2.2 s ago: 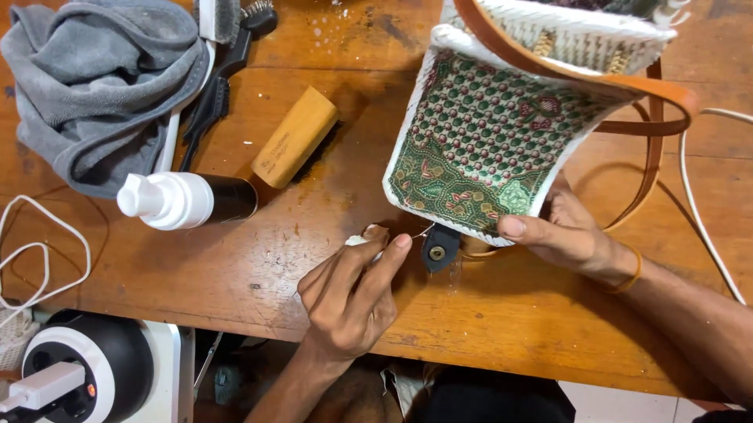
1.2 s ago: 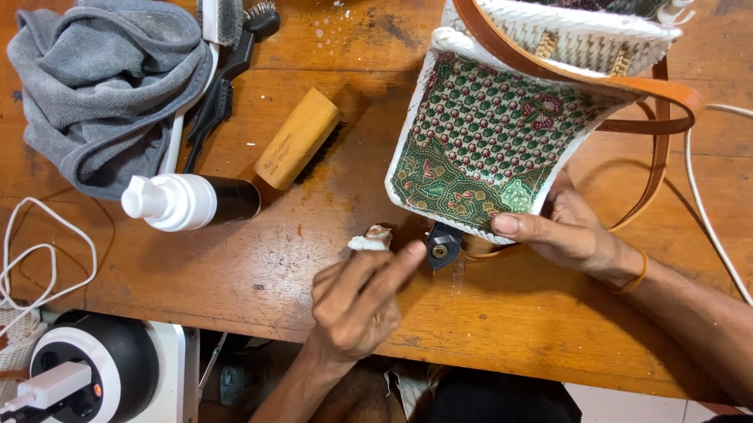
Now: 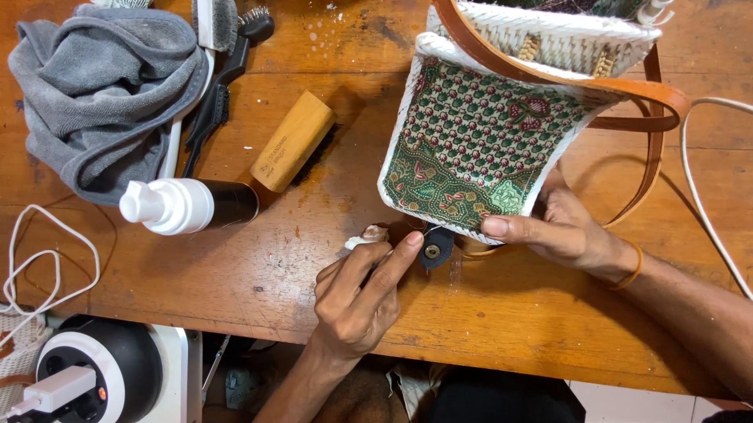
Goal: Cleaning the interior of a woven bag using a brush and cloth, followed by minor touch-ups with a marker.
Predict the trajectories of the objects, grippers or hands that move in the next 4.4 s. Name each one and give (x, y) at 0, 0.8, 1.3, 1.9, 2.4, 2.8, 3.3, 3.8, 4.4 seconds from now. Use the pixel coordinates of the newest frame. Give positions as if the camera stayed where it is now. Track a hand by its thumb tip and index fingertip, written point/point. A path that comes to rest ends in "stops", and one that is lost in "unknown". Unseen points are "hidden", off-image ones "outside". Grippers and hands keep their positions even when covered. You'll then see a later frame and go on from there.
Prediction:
woven bag with green patterned flap and leather strap: (512, 110) (508, 110) (508, 112) (506, 111) (504, 110) (503, 108) (506, 107) (506, 100) (519, 94)
thin metal pick tool: (397, 249) (398, 249) (397, 248) (403, 256) (405, 256) (401, 258) (404, 264) (355, 254) (356, 252)
left hand: (367, 253)/(409, 237) (383, 248)/(411, 237) (386, 248)/(413, 238) (386, 251)/(414, 245) (384, 256)/(414, 247) (381, 258)/(412, 248) (389, 263)/(420, 252) (364, 258)/(363, 237) (360, 255)/(362, 235)
right hand: (485, 228)/(473, 167) (484, 226)/(468, 176) (482, 228)/(461, 184) (481, 227)/(463, 182) (509, 222)/(484, 181) (528, 231)/(474, 185) (524, 228)/(469, 185) (522, 246)/(476, 183) (552, 261)/(493, 196)

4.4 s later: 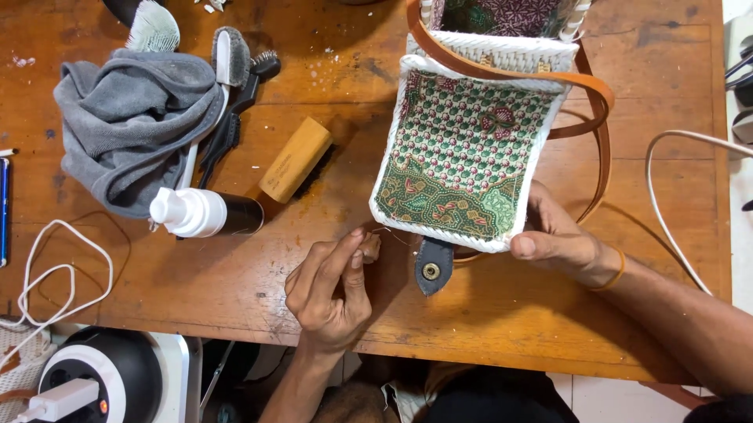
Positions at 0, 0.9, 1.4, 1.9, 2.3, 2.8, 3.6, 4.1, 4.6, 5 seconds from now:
woven bag with green patterned flap and leather strap: (480, 115) (476, 115) (480, 100) (480, 89) (484, 88) (476, 96) (470, 112) (461, 119) (463, 128) (464, 135)
thin metal pick tool: (351, 249) (329, 247) (333, 237) (327, 254) stops
slim black cleaning brush: (219, 147) (219, 147) (219, 147) (219, 147) hidden hidden hidden outside outside outside
left hand: (354, 252)/(355, 233) (343, 242)/(334, 225) (343, 238)/(346, 213) (283, 200)/(293, 179) (238, 105)/(252, 87) (258, 121)/(247, 132) (282, 9)/outside outside outside outside
right hand: (515, 250)/(466, 200) (505, 252)/(463, 198) (500, 201)/(470, 195) (479, 192)/(485, 201) (485, 193)/(485, 205) (485, 195)/(508, 214) (460, 198)/(467, 201) (463, 206)/(461, 206) (464, 212)/(457, 205) (471, 222)/(452, 209)

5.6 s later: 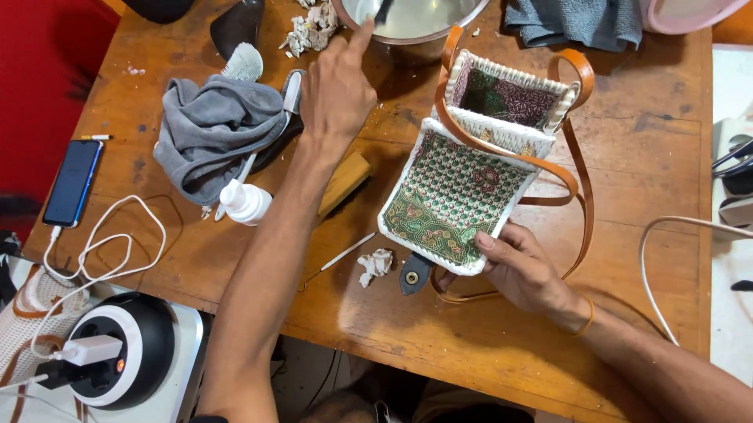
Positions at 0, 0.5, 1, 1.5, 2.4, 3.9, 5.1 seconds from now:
woven bag with green patterned flap and leather strap: (476, 159) (478, 159) (486, 144) (497, 137) (485, 146) (493, 140) (493, 140)
slim black cleaning brush: (375, 26) (388, 34) (375, 73) (377, 230) (345, 221) (357, 229) (352, 230)
left hand: (350, 62)/(362, 10) (359, 83)/(383, 15) (365, 114)/(367, 78) (388, 240)/(386, 219) (386, 221)/(403, 225) (409, 223)/(402, 219) (409, 228)/(408, 229)
right hand: (481, 242)/(468, 238) (483, 245)/(454, 222) (490, 238)/(472, 230) (485, 233)/(487, 235) (478, 234)/(472, 242) (484, 236)/(500, 253) (481, 233)/(474, 229)

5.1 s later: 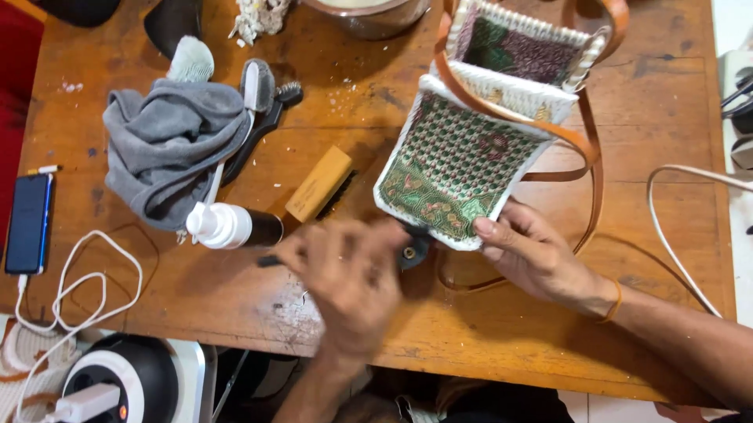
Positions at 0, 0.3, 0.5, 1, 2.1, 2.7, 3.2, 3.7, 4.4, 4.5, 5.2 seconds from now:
woven bag with green patterned flap and leather strap: (488, 120) (485, 121) (487, 118) (488, 118) (490, 114) (493, 117) (493, 114) (494, 116) (504, 127) stops
slim black cleaning brush: (344, 247) (372, 257) (340, 242) (336, 234) (338, 242) (375, 252) (372, 250) (388, 248) (340, 239) (337, 246) (341, 248)
left hand: (407, 235)/(406, 236) (415, 244)/(414, 236) (393, 230)/(400, 231) (390, 225)/(396, 228) (398, 230)/(396, 233) (425, 240)/(409, 242) (431, 242)/(413, 240) (430, 243)/(418, 243) (383, 230)/(384, 228) (371, 229)/(377, 230) (376, 231)/(380, 235)
right hand: (487, 227)/(479, 223) (486, 224)/(466, 212) (487, 224)/(459, 201) (484, 226)/(491, 240) (489, 224)/(478, 229) (488, 223)/(477, 230) (488, 224)/(484, 231) (480, 222)/(453, 200) (495, 219)/(483, 221) (494, 218)/(483, 225) (494, 217)/(473, 211)

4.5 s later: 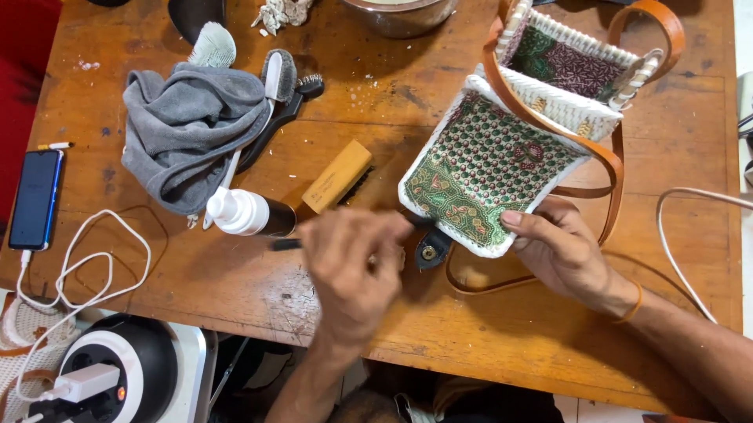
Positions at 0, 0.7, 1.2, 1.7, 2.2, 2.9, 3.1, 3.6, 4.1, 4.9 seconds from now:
slim black cleaning brush: (353, 235) (358, 238) (358, 235) (348, 237) (342, 230) (370, 233) stops
left hand: (389, 220)/(395, 221) (394, 222)/(397, 227) (397, 223)/(400, 227) (399, 223)/(390, 221) (409, 219)/(393, 219) (418, 225)/(412, 222) (419, 225)/(410, 224) (422, 224)/(414, 226) stops
right hand: (511, 217)/(500, 223) (514, 216)/(492, 208) (517, 221)/(507, 219) (518, 214)/(529, 234) (506, 218)/(544, 232) (504, 211)/(492, 200) (507, 215)/(495, 205) (508, 215)/(534, 234) (501, 218)/(491, 208) (508, 211)/(492, 188)

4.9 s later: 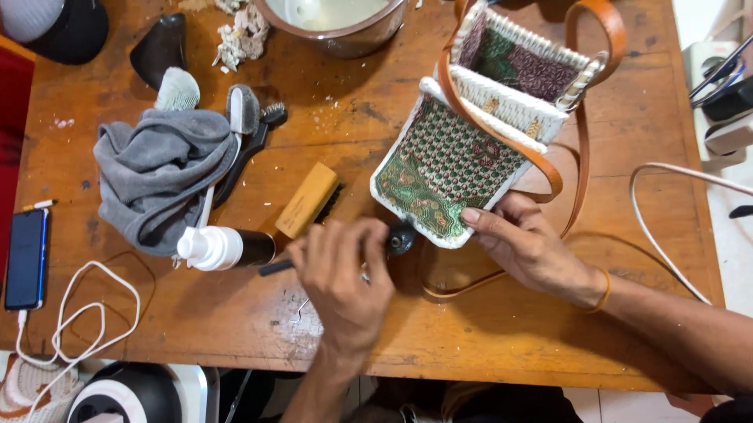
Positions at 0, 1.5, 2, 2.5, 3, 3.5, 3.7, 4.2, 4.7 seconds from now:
slim black cleaning brush: (337, 248) (310, 237) (310, 239) (319, 244) (347, 251) (320, 246) (346, 253) (365, 259) (326, 245)
left hand: (390, 234)/(386, 237) (354, 222)/(355, 222) (359, 224)/(357, 223) (373, 230)/(370, 230) (404, 244)/(396, 236) (379, 231)/(372, 229) (394, 237)/(386, 239) (405, 243)/(398, 241) (376, 228)/(370, 226)
right hand: (473, 212)/(455, 192) (479, 214)/(493, 223) (479, 215)/(492, 222) (476, 213)/(466, 206) (477, 216)/(477, 217) (472, 221)/(460, 204) (474, 221)/(470, 211) (469, 221)/(460, 207) (472, 227)/(484, 229)

